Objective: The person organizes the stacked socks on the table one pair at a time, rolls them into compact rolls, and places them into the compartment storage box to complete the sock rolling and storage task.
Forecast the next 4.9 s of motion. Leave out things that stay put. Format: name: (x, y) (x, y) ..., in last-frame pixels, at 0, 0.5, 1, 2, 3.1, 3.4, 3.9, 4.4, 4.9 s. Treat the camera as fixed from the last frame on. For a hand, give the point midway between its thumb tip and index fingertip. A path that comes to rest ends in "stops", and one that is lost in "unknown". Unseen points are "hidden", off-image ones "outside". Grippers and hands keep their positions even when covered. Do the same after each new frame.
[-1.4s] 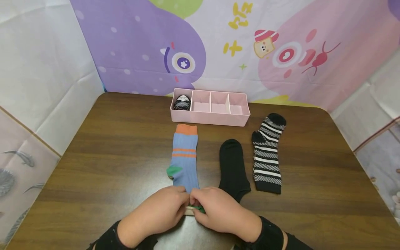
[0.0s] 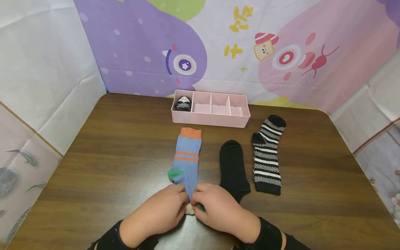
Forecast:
left hand: (184, 203) (184, 206) (181, 203) (186, 201) (184, 198) (183, 196) (182, 194) (180, 193) (182, 197)
right hand: (192, 205) (191, 204) (190, 201) (192, 198) (193, 195) (191, 196) (191, 194) (192, 191) (194, 186)

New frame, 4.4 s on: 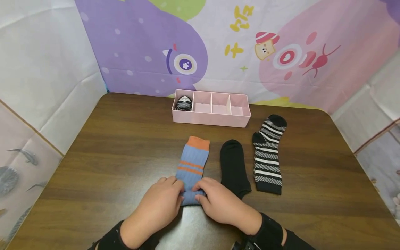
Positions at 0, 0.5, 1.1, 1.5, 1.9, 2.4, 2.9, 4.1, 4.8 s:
blue socks with orange cuffs: (192, 172) (193, 174) (193, 174) (194, 173) (195, 174) (194, 177) (194, 179) (193, 183) (192, 185)
left hand: (181, 193) (182, 196) (182, 189) (184, 191) (183, 189) (186, 191) (189, 192) stops

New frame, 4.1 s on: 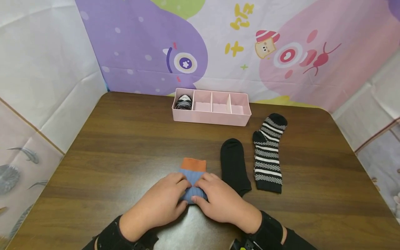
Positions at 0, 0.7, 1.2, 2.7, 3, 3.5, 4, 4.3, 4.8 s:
left hand: (189, 191) (190, 190) (187, 193) (187, 186) (187, 185) (186, 185) (187, 181) (188, 186) (187, 185)

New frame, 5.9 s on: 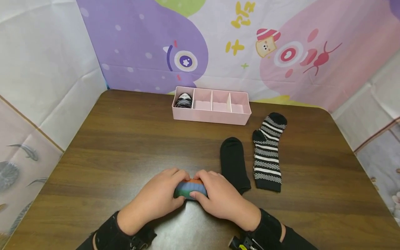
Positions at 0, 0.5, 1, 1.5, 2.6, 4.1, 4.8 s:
blue socks with orange cuffs: (190, 189) (190, 183) (197, 182) (202, 184) (202, 186) (200, 186) (206, 112)
left hand: (186, 187) (185, 190) (193, 199) (194, 196) (170, 107) stops
right hand: (190, 182) (196, 181) (197, 178) (201, 180) (201, 180) (199, 181) (206, 111)

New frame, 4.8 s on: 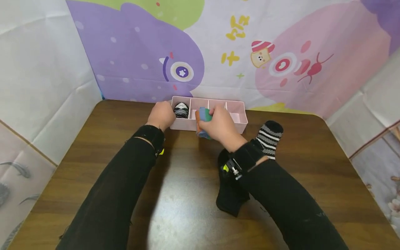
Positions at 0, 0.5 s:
blue socks with orange cuffs: (204, 122) (194, 106)
right hand: (203, 120) (195, 100)

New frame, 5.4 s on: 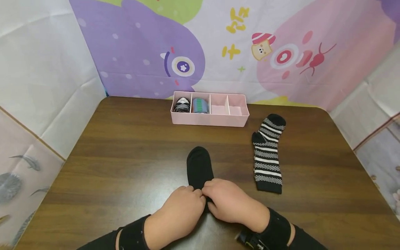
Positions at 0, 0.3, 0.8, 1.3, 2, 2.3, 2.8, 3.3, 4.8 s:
left hand: (199, 202) (197, 200) (198, 194) (195, 198) (192, 196) (191, 196) (194, 191) stops
right hand: (205, 198) (205, 196) (203, 194) (204, 197) (202, 198) (201, 195) (201, 189) stops

